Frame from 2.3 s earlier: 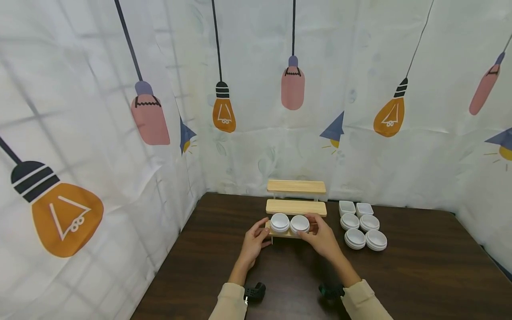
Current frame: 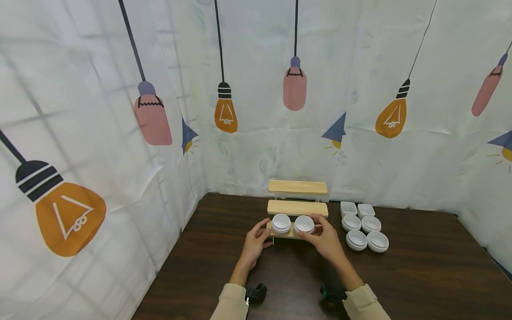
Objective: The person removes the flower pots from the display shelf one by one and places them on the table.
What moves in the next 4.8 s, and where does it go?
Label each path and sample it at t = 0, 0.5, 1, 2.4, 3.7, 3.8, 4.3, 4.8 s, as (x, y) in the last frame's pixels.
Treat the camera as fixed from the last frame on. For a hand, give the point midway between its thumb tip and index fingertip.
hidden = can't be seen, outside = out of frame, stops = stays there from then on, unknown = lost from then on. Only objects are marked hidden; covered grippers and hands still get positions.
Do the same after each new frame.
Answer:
round white flower pot: (304, 226) (308, 227) (312, 229) (325, 231) (341, 236) (343, 237) (349, 240) (353, 244)
right hand: (296, 226) (300, 227) (304, 230) (318, 232) (335, 237) (337, 238) (343, 241) (347, 245)

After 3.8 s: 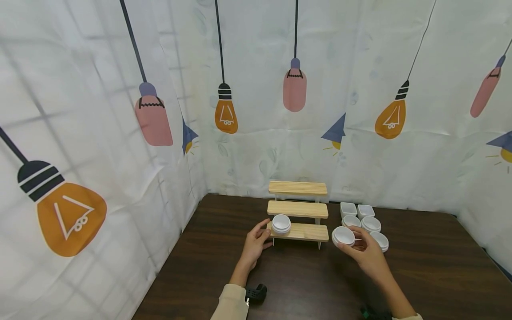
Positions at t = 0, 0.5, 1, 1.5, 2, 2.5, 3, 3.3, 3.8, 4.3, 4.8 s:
round white flower pot: (343, 237) (349, 240) (353, 245) (357, 249) (360, 252) (362, 256) stops
right hand: (337, 238) (343, 241) (347, 245) (351, 250) (355, 253) (356, 257) (357, 258) stops

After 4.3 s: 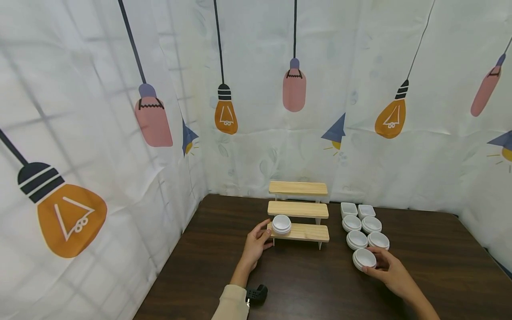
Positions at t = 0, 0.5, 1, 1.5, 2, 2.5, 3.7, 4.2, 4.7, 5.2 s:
right hand: (359, 261) (359, 261) (362, 259) (357, 243) (325, 232) (299, 229) (276, 226) stops

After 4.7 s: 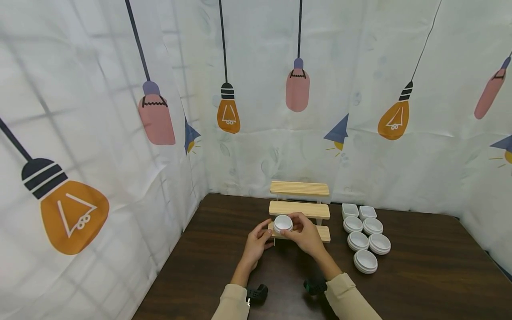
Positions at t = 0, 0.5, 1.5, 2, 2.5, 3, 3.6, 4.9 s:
round white flower pot: (283, 225) (284, 225) (285, 224) (286, 224) (287, 224) (289, 225) (294, 226) (311, 228)
right hand: (277, 226) (278, 227) (279, 226) (280, 225) (281, 225) (283, 226) (287, 227) (305, 229)

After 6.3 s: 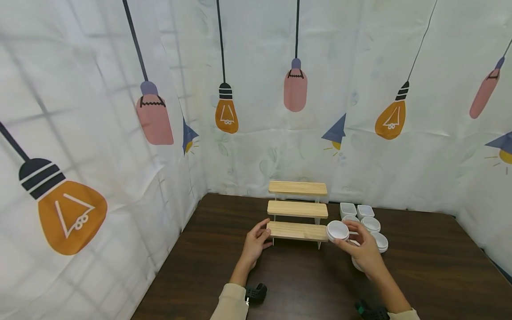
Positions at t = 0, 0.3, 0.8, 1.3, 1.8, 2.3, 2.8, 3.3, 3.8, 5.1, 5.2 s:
round white flower pot: (338, 232) (342, 232) (349, 234) (356, 237) (364, 239) (376, 243) (386, 246) (387, 250) (388, 254) (388, 261) (388, 261)
right hand: (333, 233) (338, 234) (345, 236) (353, 239) (362, 241) (373, 244) (383, 246) (385, 251) (386, 255) (385, 263) (386, 263)

